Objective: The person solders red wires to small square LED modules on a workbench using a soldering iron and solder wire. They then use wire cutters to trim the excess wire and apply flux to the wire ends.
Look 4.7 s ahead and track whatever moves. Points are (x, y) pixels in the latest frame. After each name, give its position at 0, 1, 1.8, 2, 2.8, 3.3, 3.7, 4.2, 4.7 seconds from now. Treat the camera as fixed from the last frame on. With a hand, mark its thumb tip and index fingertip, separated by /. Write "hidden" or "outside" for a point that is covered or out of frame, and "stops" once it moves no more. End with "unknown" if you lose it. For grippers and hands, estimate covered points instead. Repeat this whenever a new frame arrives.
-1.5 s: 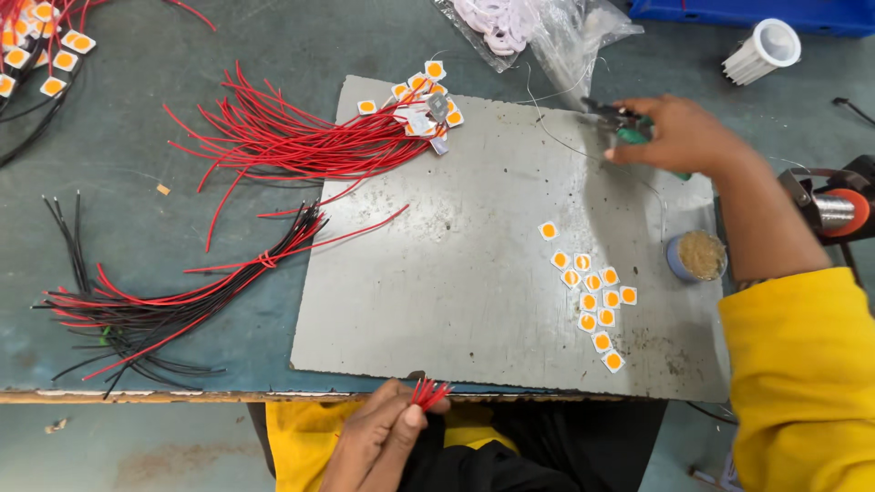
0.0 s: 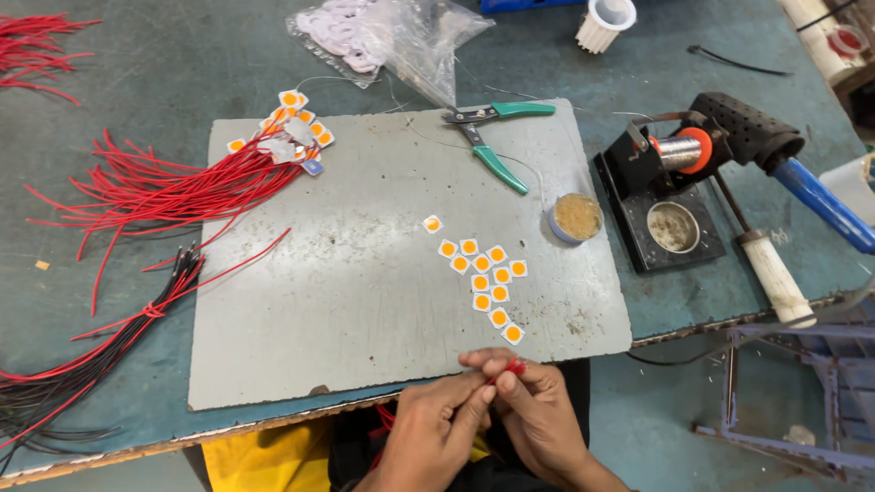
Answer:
small bunch of red wires: (506, 372) (509, 362) (496, 368) (497, 371) (497, 364) (491, 374) (497, 376) (498, 379) (479, 391)
left hand: (489, 393)/(489, 396) (507, 384)/(512, 397) (495, 385)/(508, 380) (498, 385)/(506, 373) (490, 378)/(501, 382) (489, 389)/(482, 381) (498, 390)/(500, 382) (495, 392)/(497, 393) (476, 401)/(480, 400)
right hand: (503, 379)/(487, 372) (509, 369)/(506, 334) (505, 373)/(489, 355) (508, 370)/(489, 354) (500, 370)/(476, 358) (495, 374)/(475, 364) (502, 373)/(486, 366) (548, 333)/(559, 293) (556, 248)/(635, 163)

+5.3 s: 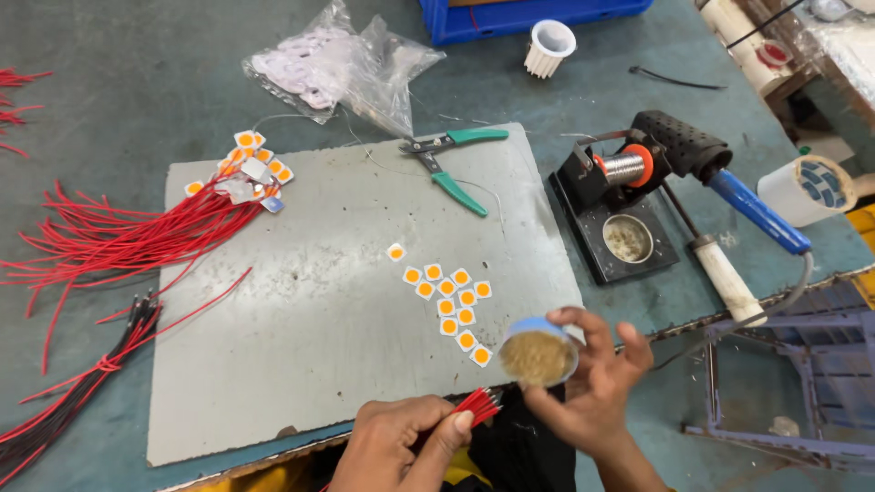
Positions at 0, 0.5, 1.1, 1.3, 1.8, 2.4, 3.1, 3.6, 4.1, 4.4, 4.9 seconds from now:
small bunch of red wires: (476, 405) (487, 414) (483, 418) (483, 422) (480, 413) (479, 406) (477, 406) (477, 407) (474, 409) (473, 409) (466, 413)
blue cup of flux: (539, 353) (522, 386) (518, 389) (518, 390) (517, 394) (517, 394) (519, 391) (538, 378) (514, 397) (541, 376) (538, 379)
left hand: (464, 417)/(459, 433) (486, 420)/(463, 447) (477, 422)/(459, 450) (476, 425)/(452, 454) (474, 415)/(448, 451) (473, 410)/(447, 443) (469, 409)/(443, 441) (468, 412)/(442, 442) (467, 413)/(444, 441) (467, 415)/(445, 446) (468, 416)/(456, 446)
right hand: (526, 379)/(617, 319) (502, 424)/(616, 382) (518, 421)/(615, 351) (520, 422)/(615, 352) (519, 421)/(615, 355) (523, 422)/(613, 353) (521, 414)/(616, 361) (537, 403)/(634, 352) (519, 419)/(608, 360) (539, 403)/(637, 342) (538, 409)/(635, 336)

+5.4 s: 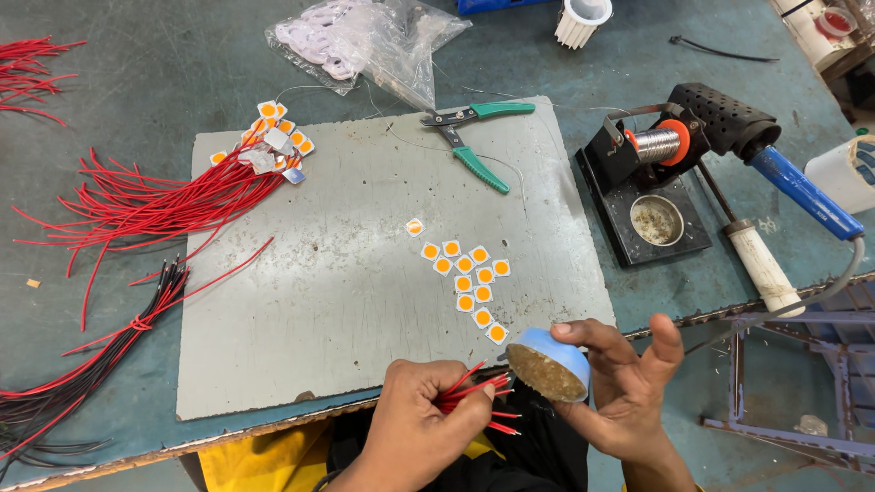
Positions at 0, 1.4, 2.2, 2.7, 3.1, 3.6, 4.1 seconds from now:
small bunch of red wires: (477, 391) (479, 385) (468, 388) (474, 383) (478, 380) (467, 371) (484, 376)
left hand: (484, 395)/(465, 418) (485, 390)/(453, 412) (485, 393)/(467, 413) (486, 395)/(482, 412) (492, 389)/(483, 411) (488, 373)/(469, 399) (495, 380)/(468, 399)

